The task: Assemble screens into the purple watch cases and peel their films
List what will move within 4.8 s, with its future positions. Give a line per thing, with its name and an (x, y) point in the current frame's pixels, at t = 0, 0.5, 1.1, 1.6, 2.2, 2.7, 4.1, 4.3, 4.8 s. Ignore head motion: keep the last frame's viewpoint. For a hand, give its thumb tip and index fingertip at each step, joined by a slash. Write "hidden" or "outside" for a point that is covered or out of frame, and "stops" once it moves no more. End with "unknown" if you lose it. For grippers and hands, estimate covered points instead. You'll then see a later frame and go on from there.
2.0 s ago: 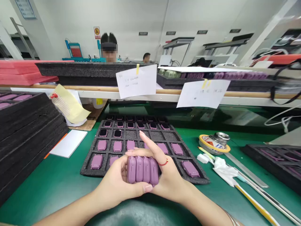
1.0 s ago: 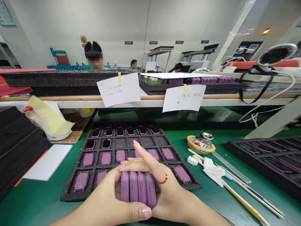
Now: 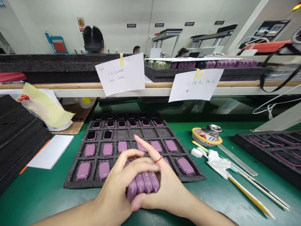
purple watch case: (154, 181) (160, 179) (158, 179) (156, 182) (150, 187) (151, 185) (138, 177) (136, 178) (139, 183)
purple watch case: (147, 182) (151, 178) (150, 177) (148, 179) (142, 183) (142, 183) (128, 180) (126, 181) (128, 185)
purple watch case: (140, 184) (143, 176) (142, 175) (141, 173) (135, 182) (134, 186) (124, 182) (121, 183) (124, 187)
purple watch case: (132, 188) (135, 176) (134, 175) (133, 172) (127, 180) (126, 188) (119, 181) (118, 182) (119, 186)
clear screen film: hidden hidden hidden hidden hidden hidden (143, 146) (149, 148) (167, 153)
left hand: (155, 195)/(158, 170) (163, 201)/(155, 171) (155, 193)/(150, 165) (148, 179)/(149, 162) (160, 203)/(153, 165) (153, 195)/(152, 172) (129, 166)/(145, 166) (126, 165)/(148, 176) (128, 170)/(145, 166)
right hand: (129, 209)/(135, 137) (136, 199)/(148, 135) (134, 193)/(147, 135) (134, 189)/(145, 139) (133, 194)/(137, 155) (166, 155)/(143, 132) (147, 179)/(152, 158) (133, 195)/(135, 159) (173, 171)/(180, 166)

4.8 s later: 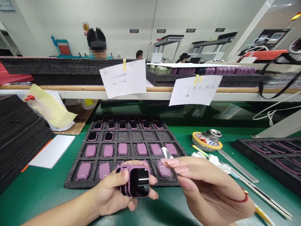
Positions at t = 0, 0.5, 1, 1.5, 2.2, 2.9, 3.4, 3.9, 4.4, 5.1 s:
purple watch case: (139, 182) (141, 182) (144, 177) (148, 154) (163, 134) stops
purple watch case: (128, 185) (132, 187) (132, 179) (137, 173) (136, 173) (133, 179) (133, 177) (137, 181) (133, 177) (129, 176)
purple watch case: (124, 187) (127, 189) (126, 181) (129, 176) (127, 174) (125, 179) (126, 179) (128, 182) (126, 180) (123, 178)
purple watch case: (119, 185) (122, 187) (122, 181) (123, 173) (122, 176) (120, 181) (122, 181) (123, 183) (121, 182) (119, 180)
clear screen film: (166, 154) (144, 179) hidden hidden hidden hidden hidden hidden hidden hidden
clear screen film: hidden hidden hidden hidden hidden hidden hidden (150, 168) (142, 187) (133, 176)
left hand: (129, 170)/(145, 167) (133, 173)/(144, 167) (134, 160)/(144, 167) (140, 164)/(141, 160) (133, 155)/(142, 163) (131, 156)/(141, 168) (132, 158)/(138, 172) (134, 159)/(145, 172) (131, 158)/(142, 168) (129, 158)/(138, 170)
right hand: (172, 172)/(178, 167) (152, 209)/(138, 202) (140, 190)/(141, 162) (147, 159)/(144, 142) (160, 135)/(161, 131) (163, 134)/(164, 129) (134, 187)/(138, 187) (155, 162)/(156, 171) (150, 200)/(149, 191) (131, 202)/(134, 182)

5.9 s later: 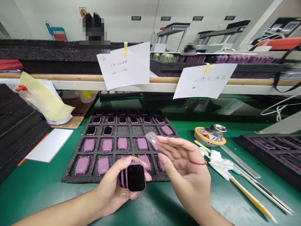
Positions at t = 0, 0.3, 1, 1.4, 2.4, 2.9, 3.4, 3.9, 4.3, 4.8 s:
purple watch case: (135, 178) (136, 177) (135, 172) (139, 175) (149, 130) stops
purple watch case: (125, 178) (126, 177) (126, 175) (126, 172) (132, 167) (136, 174) (138, 177) (135, 173) (138, 176) (135, 131)
purple watch case: (120, 178) (121, 178) (122, 177) (121, 172) (122, 171) (124, 179) (125, 181) (124, 180) (124, 180) (128, 172)
clear screen film: (152, 139) (149, 155) (136, 170) hidden hidden hidden hidden hidden hidden hidden
clear screen film: hidden hidden hidden hidden hidden (151, 155) (149, 157) (137, 172) hidden hidden
left hand: (135, 154)/(145, 166) (135, 154)/(146, 166) (133, 152)/(140, 164) (134, 154)/(138, 163) (129, 147)/(139, 162) (134, 151)/(149, 165) (134, 153)/(148, 168) (131, 154)/(144, 166) (132, 152)/(142, 172) (147, 167)/(142, 166)
right hand: (161, 153)/(168, 142) (162, 162)/(159, 161) (138, 188)/(133, 179) (135, 186)/(137, 158) (133, 170)/(136, 155) (162, 150)/(162, 160) (154, 173)/(151, 174) (138, 193)/(135, 179) (134, 187)/(137, 161) (133, 136)/(134, 127)

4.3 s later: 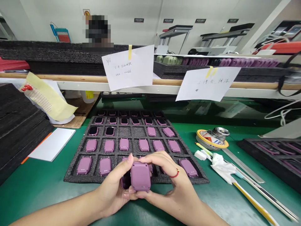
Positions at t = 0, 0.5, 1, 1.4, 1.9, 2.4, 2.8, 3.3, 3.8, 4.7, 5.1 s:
purple watch case: (141, 176) (137, 132) (135, 131) stops
purple watch case: (126, 180) (131, 172) (135, 171) (136, 169) (137, 173) (137, 173) (137, 174) (143, 175) (139, 180) (127, 127) (125, 131)
clear screen film: hidden hidden hidden (137, 169) (150, 140) (139, 172) hidden hidden hidden hidden hidden
left hand: (135, 152)/(145, 173) (149, 168)/(144, 167) (132, 146)/(146, 167) (134, 148)/(141, 166) (134, 151)/(150, 163) (134, 150)/(149, 163) (135, 152)/(143, 166) (156, 193)/(147, 169) (135, 152)/(142, 169) (141, 156)/(136, 161) (142, 159)/(137, 164)
right hand: (136, 188)/(140, 162) (134, 137)/(136, 128) (135, 163)/(139, 157) (138, 172)/(140, 177) (159, 151)/(160, 144) (149, 190)/(138, 189) (132, 189)/(135, 162) (138, 185)/(137, 159) (134, 204)/(141, 163) (125, 132)/(127, 124) (134, 139)/(133, 127)

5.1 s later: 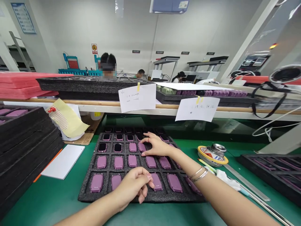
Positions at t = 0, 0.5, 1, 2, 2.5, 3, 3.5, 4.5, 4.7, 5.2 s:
stack of purple watch cases: hidden (129, 139) (103, 144) (118, 136) (120, 136) (145, 176) (157, 199) (160, 204) (160, 203) (158, 202)
left hand: (155, 174)/(150, 180) (158, 175)/(151, 181) (156, 186)/(154, 184) (154, 189)/(156, 186) (159, 185)/(153, 186) (149, 176)/(151, 167) (149, 174)/(160, 180) outside/(161, 180) (165, 207)/(160, 180) (169, 224)/(156, 181)
right hand: (142, 156)/(140, 144) (125, 145)/(125, 139) (103, 152)/(104, 143) (117, 139)/(117, 135) (117, 138)/(118, 135) (145, 185)/(135, 168) (145, 214)/(148, 165) outside/(152, 169) (151, 211)/(155, 166) outside/(153, 162)

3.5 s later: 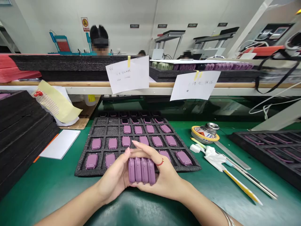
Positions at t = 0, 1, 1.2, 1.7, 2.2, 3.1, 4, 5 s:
stack of purple watch cases: (142, 170) (144, 174) (144, 174) (142, 173) (143, 173) (136, 173) (140, 173) (143, 169)
left hand: (134, 149)/(148, 155) (156, 191)/(149, 155) (148, 176)/(148, 156) (151, 189)/(144, 156) (151, 188)/(145, 157) (155, 192)/(143, 157) (145, 182)/(141, 148) (142, 169)/(147, 163)
right hand: (132, 183)/(133, 142) (134, 192)/(137, 144) (136, 180)/(140, 141) (135, 192)/(138, 139) (135, 190)/(140, 138) (132, 193)/(132, 154) (129, 187)/(138, 137) (134, 179)/(145, 135)

